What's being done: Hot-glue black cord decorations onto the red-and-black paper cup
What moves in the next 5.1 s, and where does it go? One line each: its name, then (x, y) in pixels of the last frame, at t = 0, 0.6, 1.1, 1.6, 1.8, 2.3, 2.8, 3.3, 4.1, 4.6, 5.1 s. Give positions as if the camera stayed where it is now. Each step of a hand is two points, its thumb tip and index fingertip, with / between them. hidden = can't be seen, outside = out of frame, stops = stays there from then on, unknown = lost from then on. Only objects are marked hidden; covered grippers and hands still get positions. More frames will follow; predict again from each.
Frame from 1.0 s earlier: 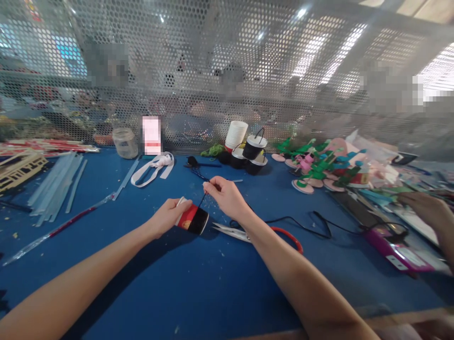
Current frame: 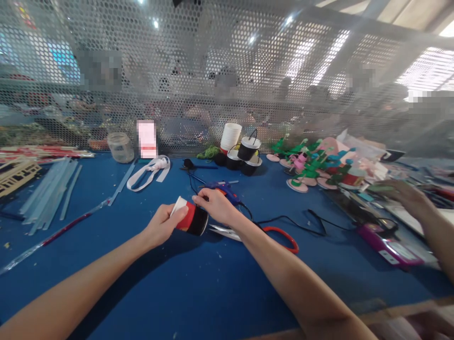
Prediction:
red-and-black paper cup: (191, 218) (192, 219) (187, 211) (184, 216) (192, 223) (192, 226) (192, 226) (187, 228) (183, 225) stops
black cord with bundled end: (193, 188) (190, 188) (186, 186) (185, 187) (189, 190) (184, 191) stops
blue hot glue gun: (228, 193) (228, 193) (228, 193) (228, 193) (228, 193) (228, 193) (220, 186) (225, 212) (220, 232) stops
left hand: (187, 207)/(181, 224) (187, 210)/(178, 227) (184, 206)/(188, 211) (186, 198)/(184, 217) (194, 209)/(185, 227) (196, 214)/(183, 227) (194, 211)/(189, 224) (187, 212)/(183, 226) (185, 211)/(182, 224) stops
right hand: (193, 197)/(199, 206) (191, 196)/(198, 209) (195, 199)/(192, 206) (196, 208)/(191, 203) (201, 201)/(189, 204) (203, 196)/(195, 199) (226, 195)/(226, 186) (221, 222)/(221, 222) (222, 235)/(228, 241) stops

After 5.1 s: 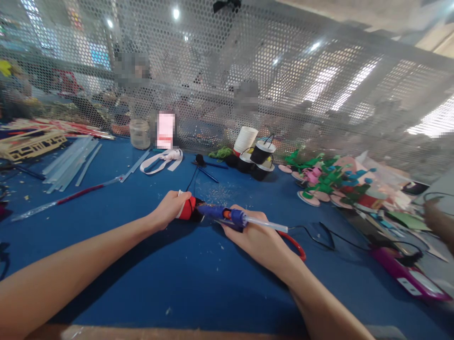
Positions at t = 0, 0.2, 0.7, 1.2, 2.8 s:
blue hot glue gun: (225, 215) (227, 213) (227, 214) (228, 215) (232, 184)
right hand: (229, 222)/(233, 229) (229, 220)/(232, 225) (229, 221)/(234, 228) (229, 221)/(233, 229) (230, 188)/(238, 190)

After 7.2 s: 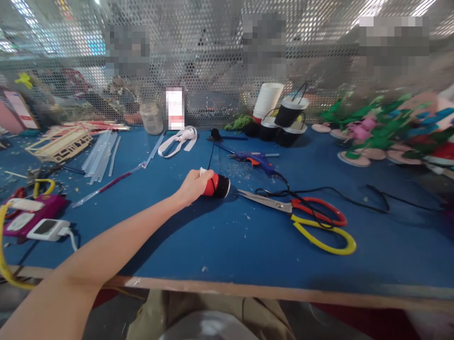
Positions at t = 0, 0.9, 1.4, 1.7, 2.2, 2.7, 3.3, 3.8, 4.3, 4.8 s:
black cord with bundled end: (212, 153) (218, 154) (225, 162) (221, 163) (217, 163) (214, 162) (212, 159) (210, 157) (208, 156) (205, 154)
left hand: (213, 171)/(206, 185) (225, 174)/(210, 187) (218, 174)/(212, 185) (222, 177)/(213, 189) (223, 178)/(213, 190) (224, 179)/(213, 192) (220, 181)/(208, 193) (215, 174)/(211, 190) (218, 171)/(216, 181) (221, 180)/(213, 191)

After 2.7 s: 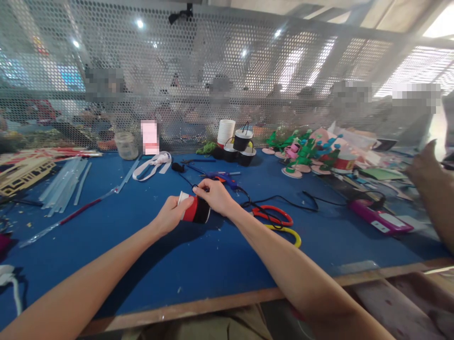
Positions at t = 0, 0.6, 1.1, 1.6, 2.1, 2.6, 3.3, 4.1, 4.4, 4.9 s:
red-and-black paper cup: (195, 209) (194, 208) (189, 200) (187, 203) (191, 208) (190, 207) (185, 196) stops
black cord with bundled end: (190, 184) (188, 182) (186, 180) (184, 179) stops
blue hot glue gun: (227, 180) (227, 180) (227, 180) (227, 180) (223, 178) (222, 159) (217, 188) (216, 204) (215, 206) (214, 210)
left hand: (196, 198)/(188, 212) (194, 200)/(184, 213) (188, 194)/(187, 209) (191, 192)/(191, 201) (195, 199)/(189, 211) (191, 199)/(185, 211) (186, 187)/(179, 198) stops
right hand: (194, 188)/(197, 194) (193, 191)/(197, 196) (196, 180)/(190, 195) (188, 211)/(183, 193) (226, 181)/(227, 180) (230, 175)/(227, 170) (213, 198)/(219, 204) (214, 205)/(218, 212) (217, 207)/(215, 211) (218, 208)/(215, 212)

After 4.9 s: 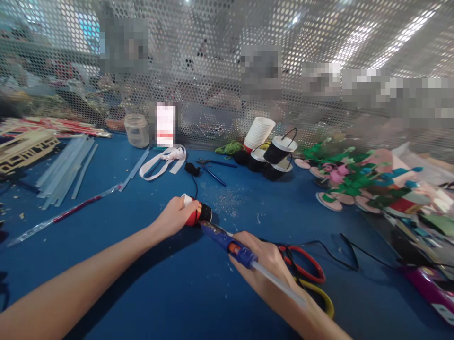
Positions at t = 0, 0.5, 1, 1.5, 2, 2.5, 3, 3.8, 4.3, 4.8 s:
blue hot glue gun: (231, 246) (230, 247) (235, 243) (236, 234) (239, 232) (239, 223) (240, 231) (229, 247) (229, 248) (237, 239)
right hand: (238, 247)/(233, 250) (237, 247)/(233, 251) (237, 242)/(239, 253) (235, 239)/(240, 248) (234, 236)/(236, 242) (236, 229)/(234, 235) (234, 232)/(234, 237) (234, 250)/(236, 260) (233, 251)/(235, 260) (236, 241)/(239, 250)

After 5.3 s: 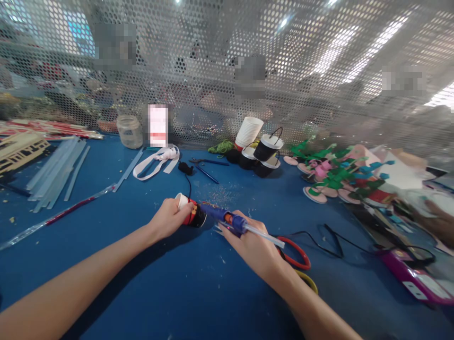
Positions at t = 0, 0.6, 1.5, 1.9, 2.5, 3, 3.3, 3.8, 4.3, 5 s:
red-and-black paper cup: (192, 212) (192, 212) (198, 217) (197, 217) (202, 221) (200, 223) (203, 224) (204, 223) (203, 222) (192, 205)
black cord with bundled end: (189, 181) (189, 181) (193, 190) (194, 190) (208, 196) (213, 195) (212, 195) (206, 193) (198, 194) (188, 182)
blue hot glue gun: (226, 219) (245, 194) (247, 198) stops
left hand: (194, 204)/(182, 216) (193, 204)/(180, 215) (203, 224)/(194, 233) (204, 226)/(196, 233) (204, 211)/(195, 224) (202, 210)/(200, 219) (205, 213)/(197, 223) (205, 213)/(192, 227) (204, 216)/(186, 229) (192, 191)/(194, 199)
right hand: (224, 224)/(226, 228) (240, 202)/(243, 206) (205, 202)/(206, 212) (207, 208)/(206, 212) (211, 197)/(209, 191) (218, 188)/(217, 183) (217, 188)/(216, 185) (211, 194)/(210, 191) (207, 199)/(205, 197) (207, 203)/(206, 194)

